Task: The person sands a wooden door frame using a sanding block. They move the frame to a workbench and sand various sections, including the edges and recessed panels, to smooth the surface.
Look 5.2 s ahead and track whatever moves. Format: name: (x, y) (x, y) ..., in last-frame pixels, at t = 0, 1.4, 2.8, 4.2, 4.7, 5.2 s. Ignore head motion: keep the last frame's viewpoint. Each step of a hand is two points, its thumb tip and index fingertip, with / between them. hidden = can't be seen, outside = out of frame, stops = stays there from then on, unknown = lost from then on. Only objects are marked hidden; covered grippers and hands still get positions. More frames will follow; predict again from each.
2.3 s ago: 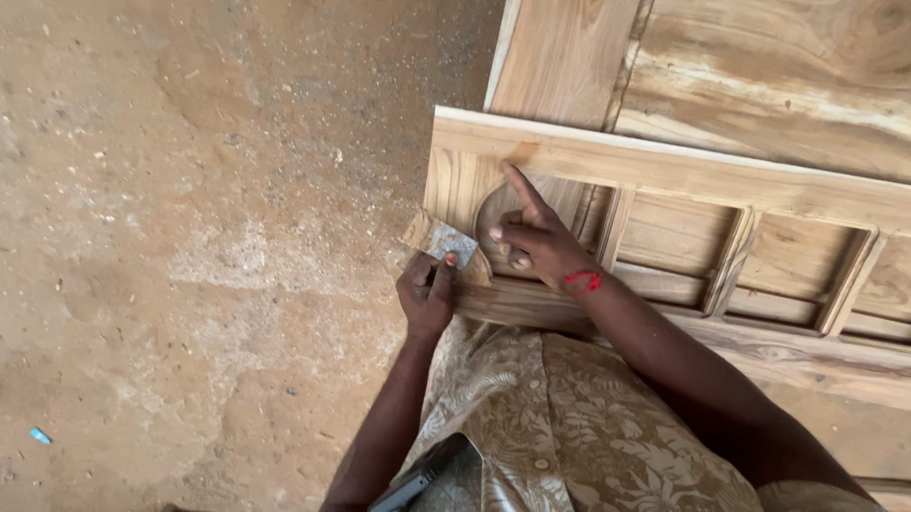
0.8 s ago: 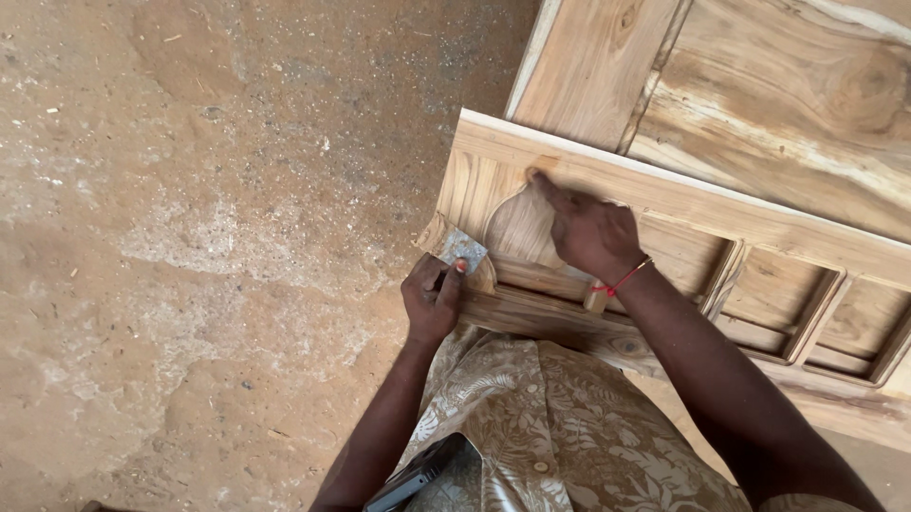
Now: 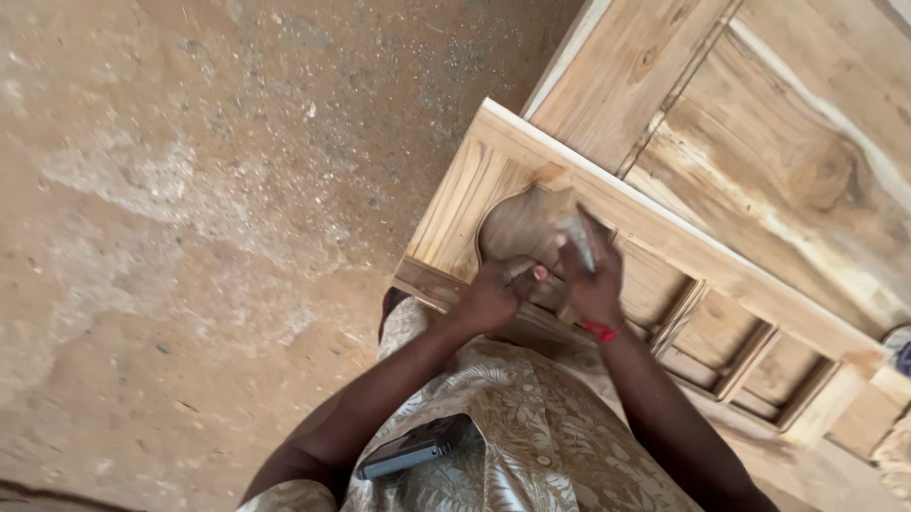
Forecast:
wooden door frame with arched opening and crossbars: (678, 316) (653, 324) (663, 334) (675, 321) (672, 323) (669, 328)
small metal putty scraper: (572, 228) (565, 186) (649, 240) (650, 283) (642, 281) (569, 202)
left hand: (539, 273)/(544, 278) (462, 222)/(464, 212) (541, 198)/(546, 132) (520, 204)/(548, 128) (538, 174)/(545, 133) (515, 108)/(526, 94)
right hand: (561, 245)/(574, 203) (610, 205)/(570, 172) (645, 261)/(645, 224) (646, 301)/(652, 268) (639, 301)/(643, 267) (595, 223)/(565, 207)

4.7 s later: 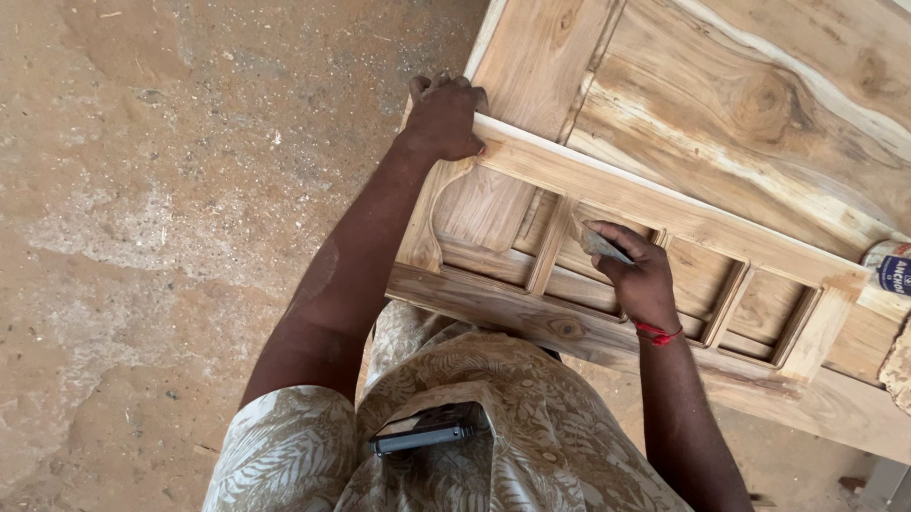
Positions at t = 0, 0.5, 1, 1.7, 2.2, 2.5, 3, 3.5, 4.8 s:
wooden door frame with arched opening and crossbars: (641, 277) (629, 282) (587, 290) (588, 296) (585, 289) (577, 286) (578, 296) (578, 296) (600, 288)
small metal putty scraper: (594, 239) (503, 174) (509, 148) (446, 136) (436, 122) (456, 146) (416, 135) (415, 133) (464, 132)
left hand: (479, 155)/(478, 115) (438, 95)/(445, 79) (354, 175)/(353, 157) (384, 174)/(387, 169) (384, 171)/(388, 169) (383, 174)/(386, 174) (387, 173)/(388, 172) (387, 178)/(390, 177) (384, 173)/(387, 168)
right hand: (594, 259)/(592, 226) (533, 191)/(499, 179) (542, 138)/(511, 155) (464, 150)/(437, 128) (460, 120)/(428, 119) (472, 140)/(447, 140) (429, 144)/(407, 124) (430, 132)/(402, 131) (495, 122)/(455, 130)

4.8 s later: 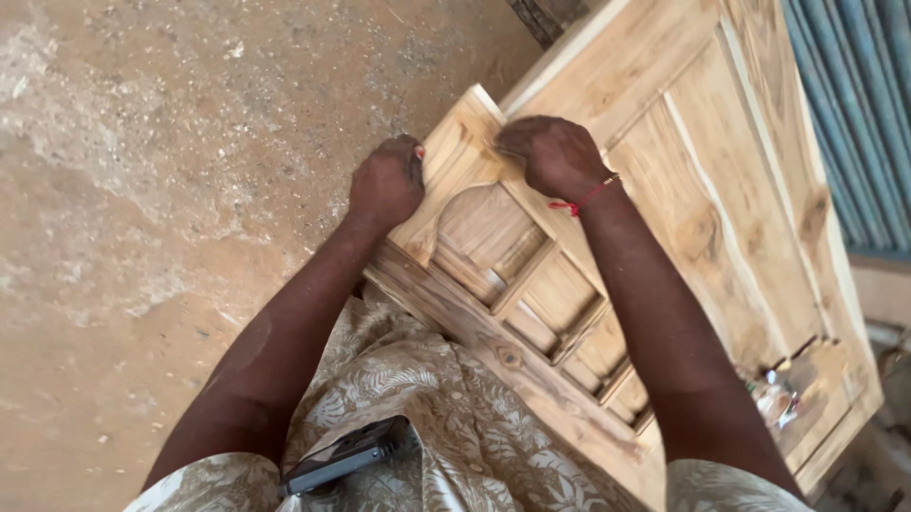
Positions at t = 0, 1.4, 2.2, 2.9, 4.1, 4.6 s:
wooden door frame with arched opening and crossbars: (578, 330) (595, 335) (581, 325) (583, 324) (602, 338) (617, 342)
small metal putty scraper: (507, 148) (610, 435) (608, 494) (619, 485) (582, 273) (570, 267)
left hand: (418, 149)/(418, 146) (491, 229)/(499, 214) (522, 385)/(554, 351) (525, 384)/(550, 344) (503, 375)/(508, 355) (489, 309)/(494, 290)
right hand: (538, 152)/(499, 142) (618, 443)/(614, 425) (613, 503)/(609, 486) (627, 493)/(624, 477) (583, 291)/(596, 284) (571, 279)/(584, 278)

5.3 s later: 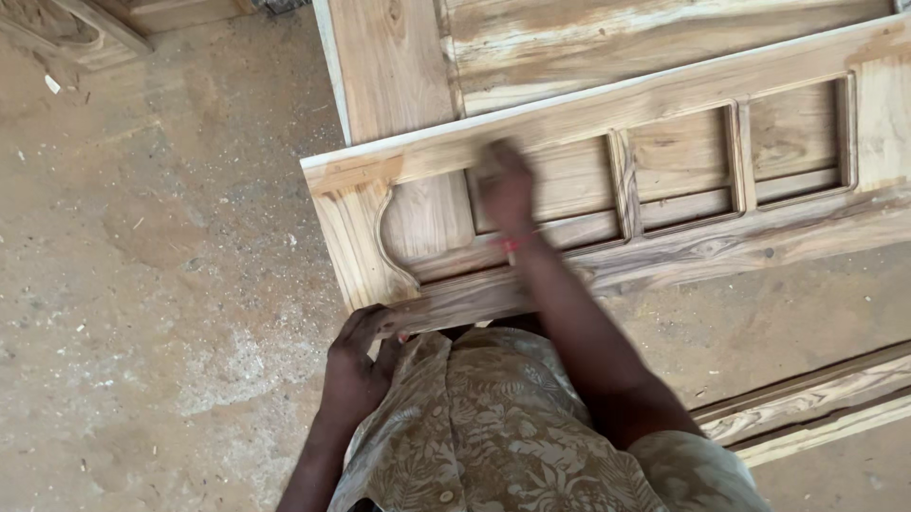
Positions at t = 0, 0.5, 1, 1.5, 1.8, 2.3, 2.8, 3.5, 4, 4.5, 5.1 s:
wooden door frame with arched opening and crossbars: (623, 185) (628, 185) (637, 181) (630, 184) (801, 171) (571, 177) (608, 185) (596, 174) (624, 204) (601, 197) (593, 205)
small metal putty scraper: (490, 156) (538, 135) (803, 214) outside outside outside outside outside outside (871, 96) (861, 78)
left hand: (403, 332)/(395, 312) (427, 330)/(418, 309) (554, 309)/(545, 273) (612, 290)/(613, 232) (660, 305)/(638, 214) (532, 147)/(506, 99) (615, 134)/(593, 107) (682, 251)/(675, 196) (704, 245)/(690, 209) (698, 107)/(669, 77) (706, 102)/(664, 78)
right hand: (478, 164)/(485, 150) (530, 148)/(541, 126) (781, 218)/(817, 197) (905, 306)/outside outside outside outside outside outside (888, 123)/(866, 96) (876, 103)/(847, 78)

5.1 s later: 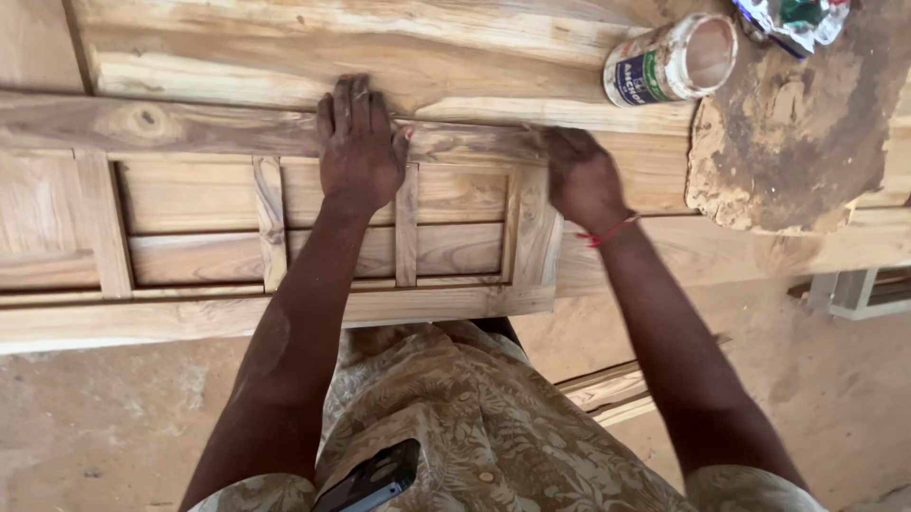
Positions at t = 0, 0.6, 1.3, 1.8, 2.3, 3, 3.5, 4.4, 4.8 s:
small metal putty scraper: (541, 141) (502, 150) (585, 149) (566, 162) (556, 138) (547, 158) (545, 144) (561, 142) (614, 149)
right hand: (552, 168)/(530, 137) (516, 183)/(495, 154) (612, 165)/(580, 161) (586, 171)/(563, 153) (577, 156)/(556, 135) (559, 190)/(540, 168) (585, 145)/(545, 150) (588, 162)/(561, 143) (612, 159)/(606, 138)

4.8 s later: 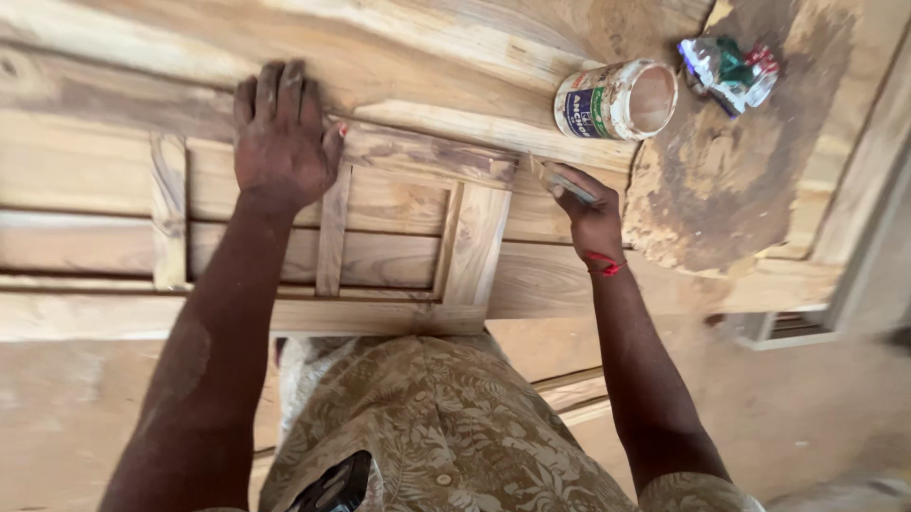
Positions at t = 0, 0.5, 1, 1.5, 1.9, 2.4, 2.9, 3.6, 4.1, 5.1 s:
wooden door frame with arched opening and crossbars: (169, 212) (244, 195) (282, 216) (280, 210) (285, 216) (289, 222) (303, 231) (313, 237) (316, 234) (267, 219)
small metal putty scraper: (555, 179) (546, 199) (539, 186) (534, 197) (548, 185) (546, 206) (543, 210) (563, 214) (554, 216) (676, 238)
left hand: (339, 126)/(303, 84) (378, 185)/(392, 112) (363, 182)/(385, 117) (357, 184)/(374, 112) (360, 189)/(379, 119) (364, 192)/(382, 122) (373, 196)/(395, 129) (375, 197)/(395, 129) (378, 198)/(401, 132) (375, 181)/(392, 122)
right hand: (552, 189)/(549, 167) (555, 212)/(546, 191) (535, 202)/(544, 180) (532, 215)/(539, 190) (544, 202)/(547, 181) (541, 220)/(550, 198) (536, 227)/(548, 204) (558, 232)/(565, 211) (552, 232)/(559, 213) (671, 240)/(683, 222)

